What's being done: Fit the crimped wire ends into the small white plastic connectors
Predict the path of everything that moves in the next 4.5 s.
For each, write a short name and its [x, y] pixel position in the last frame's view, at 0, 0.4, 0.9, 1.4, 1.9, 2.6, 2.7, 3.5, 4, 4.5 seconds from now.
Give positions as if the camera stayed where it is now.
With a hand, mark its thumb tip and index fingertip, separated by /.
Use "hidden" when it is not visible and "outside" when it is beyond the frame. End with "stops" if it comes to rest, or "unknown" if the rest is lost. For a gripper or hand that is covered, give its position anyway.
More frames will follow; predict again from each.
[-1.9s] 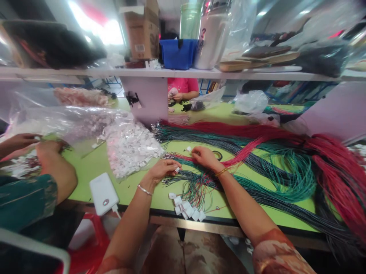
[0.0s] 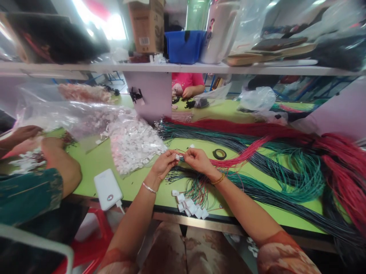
small white plastic connector: hidden hidden hidden hidden [168, 151] [177, 156] [177, 157] [177, 159] [177, 159] [179, 156]
left hand: [178, 155]/[178, 155] [182, 156]/[183, 155] [192, 201]/[201, 195] [152, 156]/[156, 153] [167, 150]/[166, 149] [178, 155]/[178, 154] [180, 156]/[178, 155] [180, 157]/[178, 157] [180, 157]/[179, 157] [179, 155]/[179, 153]
right hand: [185, 158]/[187, 161] [182, 159]/[185, 162] [185, 164]/[185, 166] [182, 166]/[182, 169] [178, 161]/[178, 163] [181, 159]/[184, 162] [182, 159]/[185, 162] [193, 151]/[193, 155] [191, 154]/[191, 156] [185, 155]/[186, 158]

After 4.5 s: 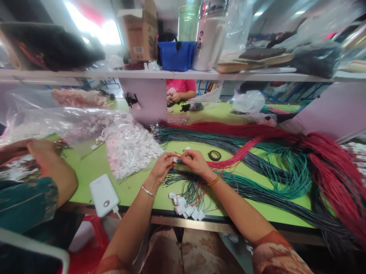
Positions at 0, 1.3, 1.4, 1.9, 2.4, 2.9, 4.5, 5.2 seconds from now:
left hand: [175, 158]/[176, 156] [179, 159]/[179, 158] [180, 161]/[179, 159] [177, 160]/[177, 161] [176, 159]/[176, 158] [176, 158]/[176, 156] [190, 173]/[192, 176] [160, 149]/[158, 148]
right hand: [181, 157]/[182, 160] [179, 159]/[182, 164] [179, 160]/[182, 164] [191, 154]/[191, 156] [175, 153]/[176, 156] [181, 159]/[184, 161] [179, 172]/[178, 172] [177, 167]/[179, 169]

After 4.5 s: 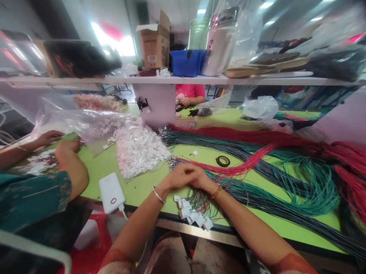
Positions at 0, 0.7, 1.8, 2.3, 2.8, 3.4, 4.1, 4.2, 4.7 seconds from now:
small white plastic connector: hidden [164, 150] [181, 163] [182, 164] [178, 166] [179, 166] [180, 165] stops
thin red crimped wire: hidden hidden hidden hidden [189, 162] [193, 163] [183, 157] [184, 158] [185, 162]
left hand: [197, 177]/[198, 180] [167, 151]/[166, 150] [185, 164]/[186, 161] [184, 163]/[185, 160] [181, 165]/[180, 164] [182, 165]/[182, 164] stops
right hand: [185, 176]/[184, 176] [183, 170]/[185, 173] [184, 162]/[187, 167] [183, 162]/[185, 167] [193, 164]/[193, 165] [199, 160]/[198, 161] [184, 154]/[185, 157] [186, 157]/[187, 160] [188, 165]/[190, 168]

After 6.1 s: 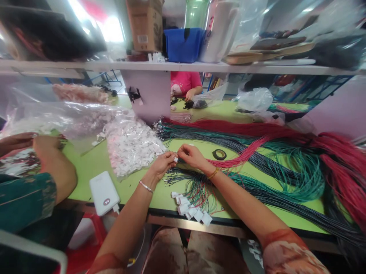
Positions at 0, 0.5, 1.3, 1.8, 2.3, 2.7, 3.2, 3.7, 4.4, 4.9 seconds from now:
small white plastic connector: [176, 159] [176, 159] [187, 168] [179, 192] stops
small white plastic connector: hidden hidden hidden hidden [158, 149] [175, 156] [179, 159] [177, 161] [174, 165] [176, 166]
left hand: [178, 156]/[178, 158] [179, 156]/[177, 158] [194, 178]/[192, 174] [165, 153]/[164, 156] [161, 154]/[161, 149] [175, 154]/[175, 153] [181, 157]/[178, 156] [181, 159]/[176, 159] [179, 160]/[175, 161] [180, 162]/[177, 165]
right hand: [180, 153]/[181, 156] [185, 163]/[186, 164] [187, 156]/[190, 162] [182, 169]/[182, 171] [181, 165]/[182, 168] [183, 160]/[183, 161] [182, 161]/[184, 163] [182, 161]/[183, 163] [188, 159]/[188, 160] [195, 154]/[195, 157]

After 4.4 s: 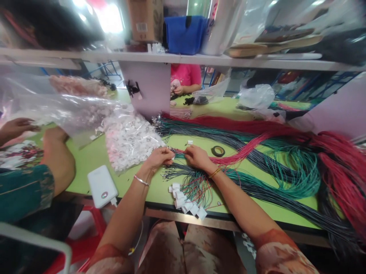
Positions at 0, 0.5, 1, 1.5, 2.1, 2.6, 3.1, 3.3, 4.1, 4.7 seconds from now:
small white plastic connector: [172, 160] [174, 161] [175, 155] [175, 154] [177, 153] [176, 157] [176, 155] [176, 155] [180, 156] [178, 153]
left hand: [177, 155]/[173, 156] [178, 158]/[174, 160] [177, 153]/[176, 153] [177, 152]/[175, 152] [179, 153]/[177, 152] [180, 155]/[177, 156] [178, 153]/[177, 153] [178, 153]/[176, 152] [181, 153]/[179, 153] [181, 150]/[181, 151]
right hand: [186, 155]/[186, 156] [193, 150]/[193, 152] [179, 148]/[181, 151] [182, 156]/[186, 160] [180, 156]/[184, 160] [190, 152]/[190, 154] [189, 145]/[188, 147] [179, 145]/[178, 147] [183, 155]/[186, 157] [187, 153]/[190, 157]

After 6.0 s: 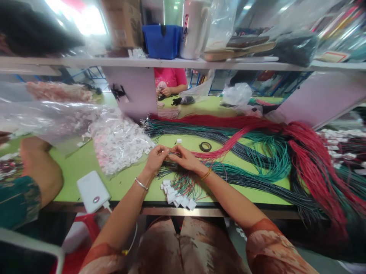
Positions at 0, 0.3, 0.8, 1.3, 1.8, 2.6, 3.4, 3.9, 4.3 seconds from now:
black tape roll: [205, 146] [205, 146] [205, 145] [179, 160] [179, 164] [181, 148] [186, 175] [187, 178] [187, 180]
left hand: [171, 150]/[168, 152] [177, 160]/[177, 158] [177, 159]/[174, 166] [175, 154]/[175, 159] [177, 158]/[175, 160] [178, 158]/[176, 160] [180, 164]/[178, 169] [184, 163]/[179, 169] [186, 166]/[178, 171]
right hand: [171, 157]/[174, 156] [185, 161]/[186, 161] [204, 146]/[206, 149] [182, 160]/[184, 166] [179, 167]/[181, 169] [183, 149]/[188, 144] [183, 166]/[184, 170] [182, 167]/[186, 171] [181, 170]/[185, 174]

